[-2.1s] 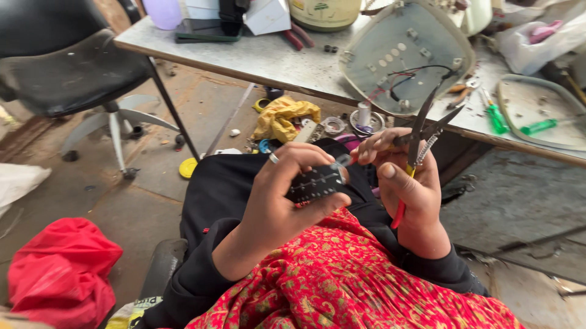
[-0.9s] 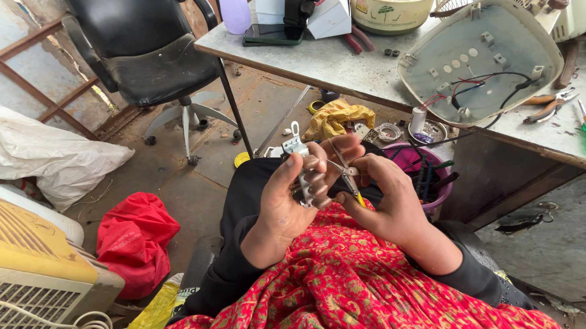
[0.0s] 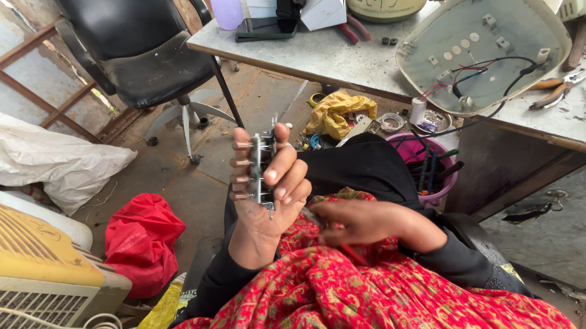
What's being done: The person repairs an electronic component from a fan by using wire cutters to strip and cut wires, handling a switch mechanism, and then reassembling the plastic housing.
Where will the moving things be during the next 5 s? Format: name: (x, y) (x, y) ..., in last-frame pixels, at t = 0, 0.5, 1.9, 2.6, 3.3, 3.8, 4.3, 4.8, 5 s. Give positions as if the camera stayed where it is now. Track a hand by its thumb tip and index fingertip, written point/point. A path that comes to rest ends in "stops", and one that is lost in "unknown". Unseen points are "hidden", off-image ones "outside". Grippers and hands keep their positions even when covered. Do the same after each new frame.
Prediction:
metal push-button switch mechanism: (261, 168) (312, 173) (330, 172) (329, 199) (359, 175) (341, 175) (333, 147) (312, 139) (298, 139)
red and yellow handled wire cutters: (331, 234) (374, 162) (397, 205) (387, 220) (401, 216) (395, 212) (381, 200) (370, 187) (356, 181)
left hand: (234, 133)/(279, 137) (290, 138)/(332, 141) (306, 181)/(337, 135) (298, 209)/(326, 173) (319, 169)/(356, 142) (294, 189)/(332, 144) (331, 156)/(330, 114) (290, 138)/(299, 118) (281, 140)/(281, 112)
right hand: (323, 244)/(315, 215) (357, 177)/(362, 132) (388, 223)/(404, 167) (392, 228)/(406, 203) (409, 218)/(435, 200) (399, 219)/(417, 196) (380, 221)/(381, 202) (362, 203)/(371, 170) (354, 196)/(360, 165)

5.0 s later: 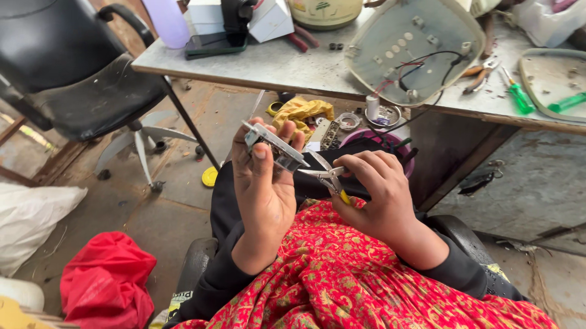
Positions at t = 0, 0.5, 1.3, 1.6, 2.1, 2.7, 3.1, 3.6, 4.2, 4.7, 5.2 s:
metal push-button switch mechanism: (275, 147) (278, 159) (275, 144) (266, 136) (269, 150) (309, 114) (309, 77) outside hidden hidden hidden
red and yellow handled wire cutters: (335, 180) (322, 183) (314, 177) (332, 166) (329, 176) (368, 166) (411, 153) (434, 146) (463, 139) (383, 186) (425, 177)
bunch of red and black wires: (408, 72) (408, 72) (408, 72) (408, 72) (408, 72) (408, 72) (408, 72) (408, 72) (408, 72) (413, 66) (415, 57)
left hand: (258, 150)/(254, 123) (267, 157)/(268, 133) (266, 135)/(279, 116) (224, 130)/(251, 112) (263, 131)/(273, 126) (296, 113)/(293, 96) (313, 91)/(297, 88) outside (344, 10)/outside (411, 68)/(412, 61) (393, 56)/(391, 46)
right hand: (336, 194)/(337, 164) (331, 196)/(326, 168) (325, 200)/(315, 182) (329, 190)/(323, 162) (325, 196)/(317, 174) (358, 187)/(359, 165) (396, 173)/(402, 154) (418, 154)/(426, 140) (453, 140)/(450, 133) (380, 190)/(375, 188) (420, 182)/(421, 177)

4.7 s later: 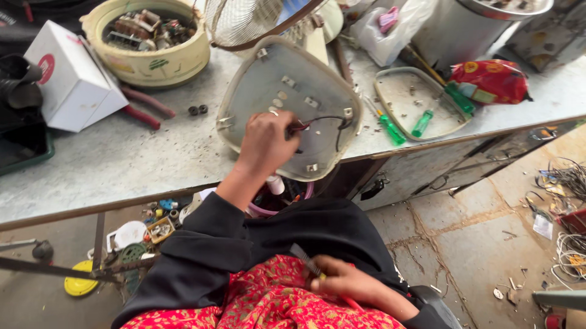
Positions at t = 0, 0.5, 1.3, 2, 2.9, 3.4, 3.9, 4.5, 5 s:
red and yellow handled wire cutters: (317, 271) (348, 233) (354, 245) (357, 247) (311, 202) (310, 200) (305, 196) stops
left hand: (299, 134)/(297, 125) (279, 135)/(271, 121) (286, 187)/(260, 170) (267, 181)/(286, 186) (287, 194)/(275, 174) (285, 191)/(273, 171) (284, 192)/(273, 171) (283, 189)/(275, 172) (287, 193)/(281, 171)
right hand: (318, 281)/(309, 272) (348, 245)/(343, 232) (367, 253)/(342, 255) (361, 269)/(335, 265) (313, 224)/(310, 214) (312, 223)/(307, 215) (304, 215)/(301, 208) (304, 214)/(304, 212) (301, 216)/(304, 207)

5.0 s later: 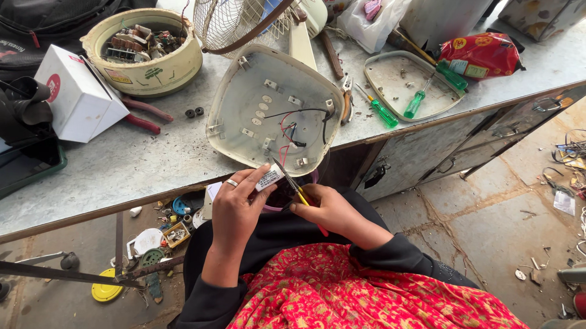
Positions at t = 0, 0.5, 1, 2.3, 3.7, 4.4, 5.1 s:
red and yellow handled wire cutters: (296, 189) (296, 184) (293, 189) (300, 209) (343, 174) (330, 176) (327, 175)
white cylindrical capacitor: (269, 177) (268, 177) (267, 179) (228, 166) hidden hidden hidden
left hand: (275, 186)/(268, 165) (274, 182)/(263, 172) (254, 175)/(268, 182) (212, 165)/(227, 158) (197, 108)/(192, 91) (206, 104)/(208, 94) (206, 78)/(188, 57)
right hand: (294, 208)/(297, 200) (299, 199)/(302, 193) (291, 210)/(298, 187) (303, 231)/(299, 220) (341, 187)/(327, 187) (327, 186)/(317, 189) (324, 185)/(314, 188)

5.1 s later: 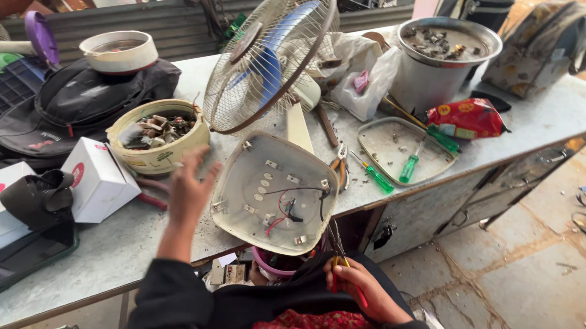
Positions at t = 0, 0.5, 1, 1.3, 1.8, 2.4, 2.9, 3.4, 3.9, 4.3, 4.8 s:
red and yellow handled wire cutters: (340, 255) (344, 261) (345, 267) (352, 268) (387, 273) (379, 266) (379, 263) (373, 273) (354, 269) (353, 265) (368, 262)
cream plastic fan base housing: (274, 192) (281, 201) (270, 217) (290, 239) (320, 277) (304, 288) (300, 262) (291, 251) (278, 234) stops
bunch of red and black wires: (287, 210) (287, 210) (283, 216) (304, 235) hidden hidden (315, 247) (307, 244) (293, 233) (294, 229) (296, 228)
left hand: (221, 166)/(206, 149) (223, 185)/(222, 179) (197, 226)/(196, 208) (232, 252)/(229, 233) (294, 307)/(307, 297) (264, 306)/(275, 296) (261, 275)/(255, 263) (241, 247)/(240, 237) (240, 203)/(229, 184) (293, 230)/(293, 219) (292, 227)/(296, 220)
right hand: (338, 267)/(327, 269) (344, 275)/(332, 276) (342, 281)/(330, 281) (348, 274)/(336, 276) (376, 256)/(351, 254) (377, 262)/(354, 261) (380, 266)/(359, 265) (360, 285)/(360, 263) (354, 288)/(336, 279) (353, 285)/(334, 277) (369, 283)/(347, 273)

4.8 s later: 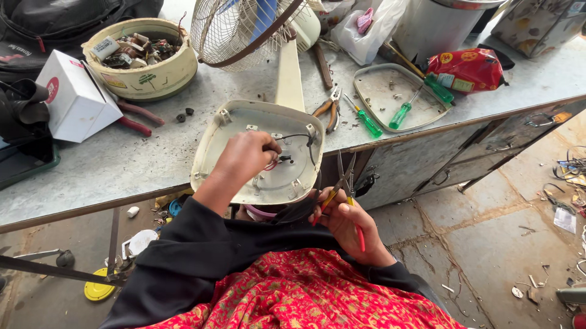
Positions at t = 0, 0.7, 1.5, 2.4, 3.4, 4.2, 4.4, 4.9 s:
red and yellow handled wire cutters: (344, 187) (339, 187) (338, 190) (337, 188) (334, 189) stops
bunch of red and black wires: (277, 158) (264, 146) (266, 145) (262, 134) (267, 128) (268, 140) (270, 139) (275, 128)
left hand: (273, 155)/(277, 150) (261, 138)/(261, 136) (273, 151)/(272, 142) (265, 136)/(267, 127) (271, 131)/(267, 125) (267, 145)/(260, 133) (267, 142)/(266, 135) (273, 131)/(275, 125)
right hand: (343, 205)/(324, 197) (340, 202)/(320, 198) (338, 209)/(319, 202) (337, 209)/(315, 202) (335, 210)/(315, 203) stops

